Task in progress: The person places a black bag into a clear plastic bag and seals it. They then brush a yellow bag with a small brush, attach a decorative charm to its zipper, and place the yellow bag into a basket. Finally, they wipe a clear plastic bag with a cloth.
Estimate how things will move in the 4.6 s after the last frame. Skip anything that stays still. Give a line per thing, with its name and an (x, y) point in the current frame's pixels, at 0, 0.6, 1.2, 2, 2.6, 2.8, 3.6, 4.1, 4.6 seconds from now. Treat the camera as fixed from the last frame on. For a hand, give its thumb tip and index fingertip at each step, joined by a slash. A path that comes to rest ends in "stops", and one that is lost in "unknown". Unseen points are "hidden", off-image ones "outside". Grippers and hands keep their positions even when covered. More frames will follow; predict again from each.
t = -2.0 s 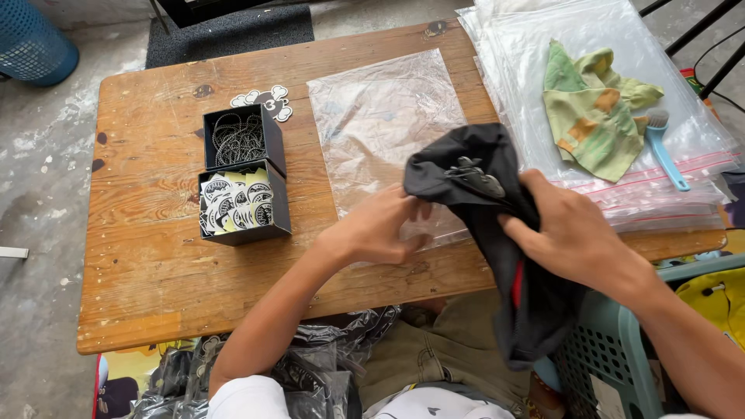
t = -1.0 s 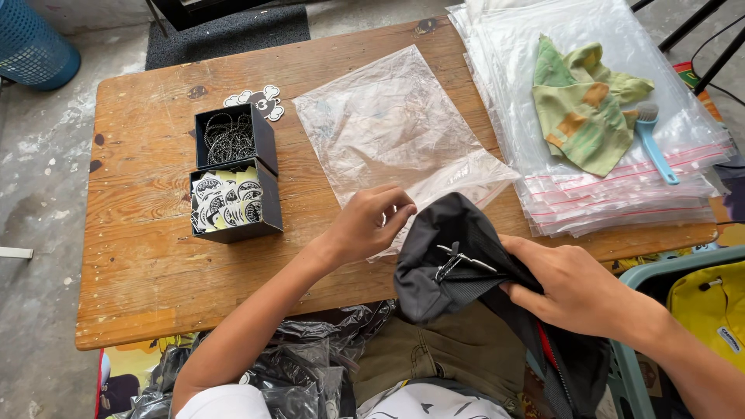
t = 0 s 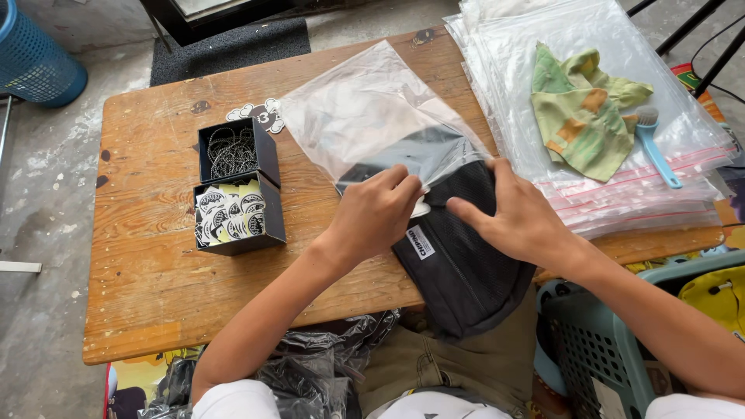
black fabric bag with skull tag: (442, 233) (426, 228) (419, 221) (405, 179) (401, 129) (402, 139) stops
clear plastic zip bag: (382, 134) (382, 139) (388, 128) (390, 128) (401, 132) (406, 146) (389, 160) stops
left hand: (416, 191)/(410, 195) (405, 247)/(391, 219) (402, 286)/(383, 218) (392, 284)/(367, 204) (374, 222)/(374, 212) (361, 234)/(370, 220) (199, 219)/(192, 189) (175, 225)/(175, 185) (160, 246)/(152, 196)
right hand: (456, 201)/(486, 169) (476, 192)/(494, 174) (474, 299)/(471, 180) (460, 247)/(466, 182) (487, 198)/(477, 193) (503, 206)/(497, 200) (253, 200)/(248, 193) (236, 203)/(236, 203) (229, 180)/(208, 174)

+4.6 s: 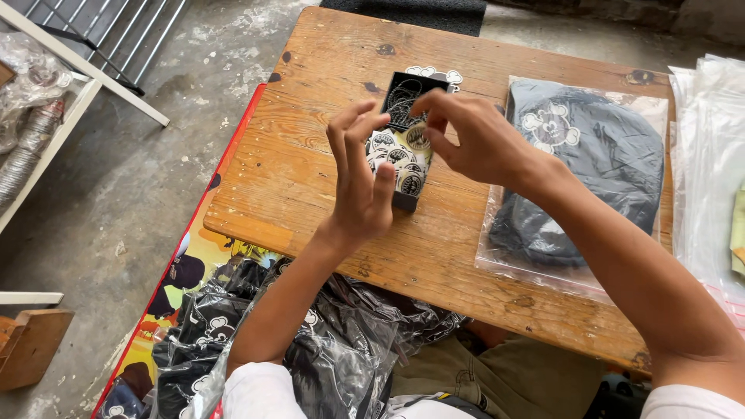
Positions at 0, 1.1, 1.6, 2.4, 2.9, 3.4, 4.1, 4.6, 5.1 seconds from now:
clear plastic zip bag: (575, 186) (597, 171) (593, 177) (590, 177) stops
small white sticker with round logo: (418, 137) hidden (577, 185) stops
left hand: (388, 170)/(390, 119) (583, 246)/(581, 245) (551, 268)/(577, 250) (548, 268)/(562, 248) stops
right hand: (428, 133)/(414, 118) (544, 260)/(575, 205) (624, 309)/(629, 319) (674, 294)/(680, 304) (665, 291)/(669, 301) (644, 291)/(647, 297) (642, 288)/(644, 293) (636, 285)/(636, 291) (627, 278)/(628, 285)

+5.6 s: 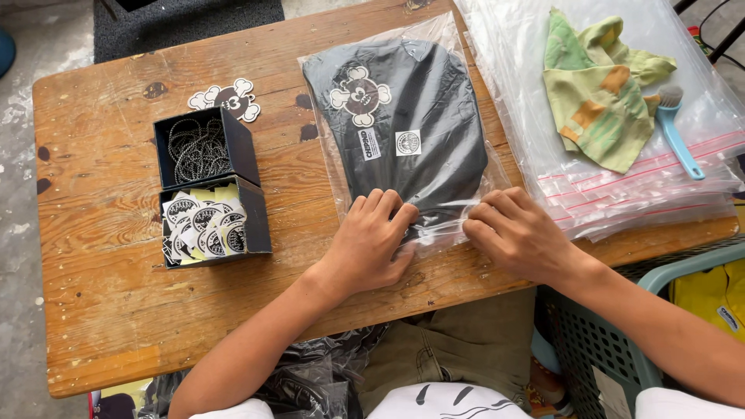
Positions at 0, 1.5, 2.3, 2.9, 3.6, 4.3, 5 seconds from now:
left hand: (411, 245)/(411, 221) (411, 249)/(410, 223) (411, 249)/(407, 225) (411, 249)/(407, 225) (388, 262)/(397, 227) (380, 263)/(390, 226) (380, 262)/(390, 225)
right hand: (466, 224)/(468, 228) (450, 229)/(456, 236) (432, 238)/(439, 240) (430, 239)/(439, 240) (423, 247)/(433, 243) (413, 245)/(419, 247) (416, 244)/(426, 247)

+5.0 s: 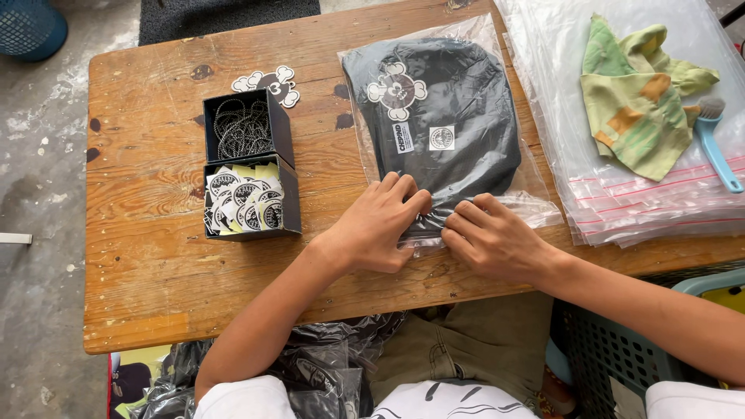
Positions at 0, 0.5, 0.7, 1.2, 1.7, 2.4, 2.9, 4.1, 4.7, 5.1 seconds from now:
small white sticker with round logo: (441, 139) (441, 139) (441, 139) (441, 139) (441, 139) (441, 139) (441, 139) (441, 139) (441, 139) (430, 149)
left hand: (407, 251)/(420, 215) (407, 252)/(419, 215) (406, 251)/(419, 215) (407, 251)/(418, 214) (405, 252)/(417, 214) (397, 254)/(416, 215) (393, 258)/(415, 216) (388, 260)/(413, 213) (385, 257)/(413, 212) (428, 252)/(404, 222)
right hand: (446, 234)/(455, 238) (442, 234)/(448, 237) (448, 234)/(452, 236) (440, 235)/(445, 239) (434, 239)/(439, 238) (422, 242)/(434, 236) (415, 242)/(431, 238) (409, 244)/(422, 241) (406, 244)/(417, 242) (445, 117)/(467, 109)

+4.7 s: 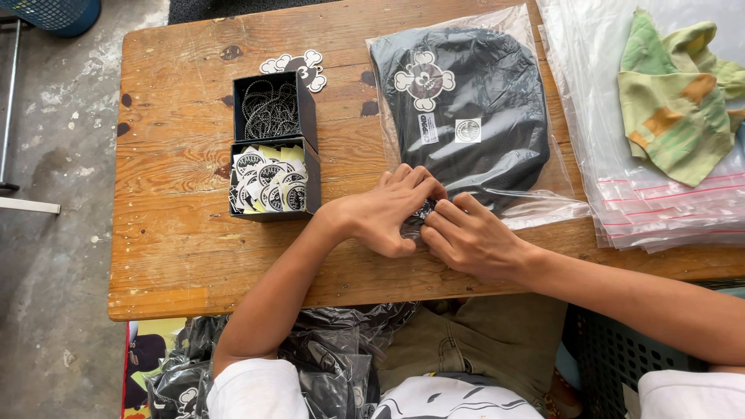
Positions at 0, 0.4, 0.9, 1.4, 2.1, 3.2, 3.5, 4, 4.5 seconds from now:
black fabric bag with skull tag: (464, 121) (453, 132) (464, 143) (528, 166) (472, 189) (472, 189) (475, 191) (484, 199) (483, 201)
clear plastic zip bag: (469, 126) (461, 138) (457, 158) (516, 177) (467, 200) (467, 201) (469, 203) (477, 206) (476, 207)
small white sticker with round logo: (468, 130) (455, 142) (455, 157) hidden hidden hidden hidden hidden hidden
left hand: (403, 247)/(434, 204) (448, 244)/(425, 213) (444, 241)/(444, 215) (494, 220)/(529, 188) (421, 203)/(430, 185) (461, 189)/(479, 138) (462, 189)/(479, 138) (484, 253)/(472, 237) (478, 248)/(467, 235)
right hand: (426, 235)/(437, 234) (474, 109)/(497, 102) (493, 59)/(509, 54) (608, 132)/(626, 102) (463, 239)/(486, 147) (449, 253)/(475, 171) (454, 257)/(473, 187) (439, 147)/(444, 134) (398, 134)/(408, 141)

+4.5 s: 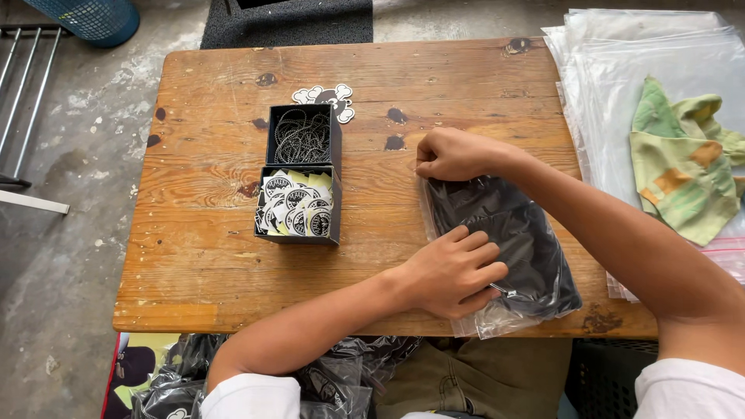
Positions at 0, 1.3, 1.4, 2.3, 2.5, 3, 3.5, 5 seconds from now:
black fabric bag with skull tag: (501, 242) (507, 244) (507, 246) (502, 244) (511, 239) (576, 244) (372, 370) hidden
clear plastic zip bag: (496, 248) (502, 250) (502, 251) (500, 253) (506, 249) (567, 252) (369, 386) hidden
small white sticker with round logo: hidden hidden hidden hidden hidden (536, 255) (363, 393) hidden
left hand: (498, 290)/(488, 276) (503, 295)/(493, 280) (503, 295)/(494, 279) (447, 202)/(433, 205) (475, 228)/(434, 203) (453, 248)/(422, 221) outside outside
right hand: (422, 171)/(430, 178) (426, 181)/(443, 187) (426, 183)/(445, 186) (461, 251)/(501, 173) (527, 256)/(539, 212) (707, 239)/(689, 219) (472, 295)/(462, 266) outside

